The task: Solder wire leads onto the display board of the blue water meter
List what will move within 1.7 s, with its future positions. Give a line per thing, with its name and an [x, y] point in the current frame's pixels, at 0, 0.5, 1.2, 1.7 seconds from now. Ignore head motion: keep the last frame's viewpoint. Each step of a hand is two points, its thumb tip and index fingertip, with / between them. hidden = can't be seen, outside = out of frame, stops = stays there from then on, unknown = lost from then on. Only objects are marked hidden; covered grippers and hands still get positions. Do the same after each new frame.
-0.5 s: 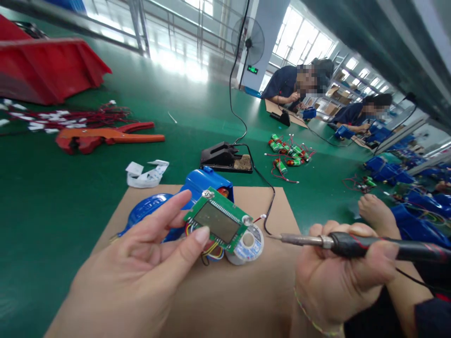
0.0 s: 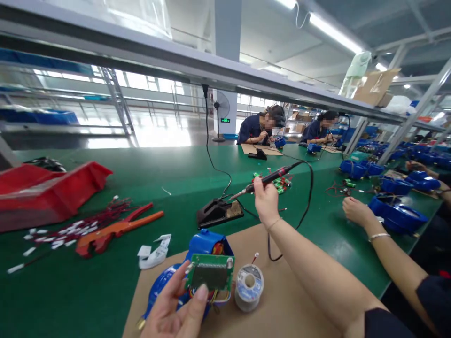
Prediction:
green LCD display board: [217, 272] [203, 272] [204, 259] [206, 246]
black and red soldering iron: [262, 182] [234, 189] [234, 193] [234, 193]
right hand: [257, 177]/[255, 188] [227, 188]/[230, 189] [301, 320]/[293, 304] [307, 329]/[301, 312]

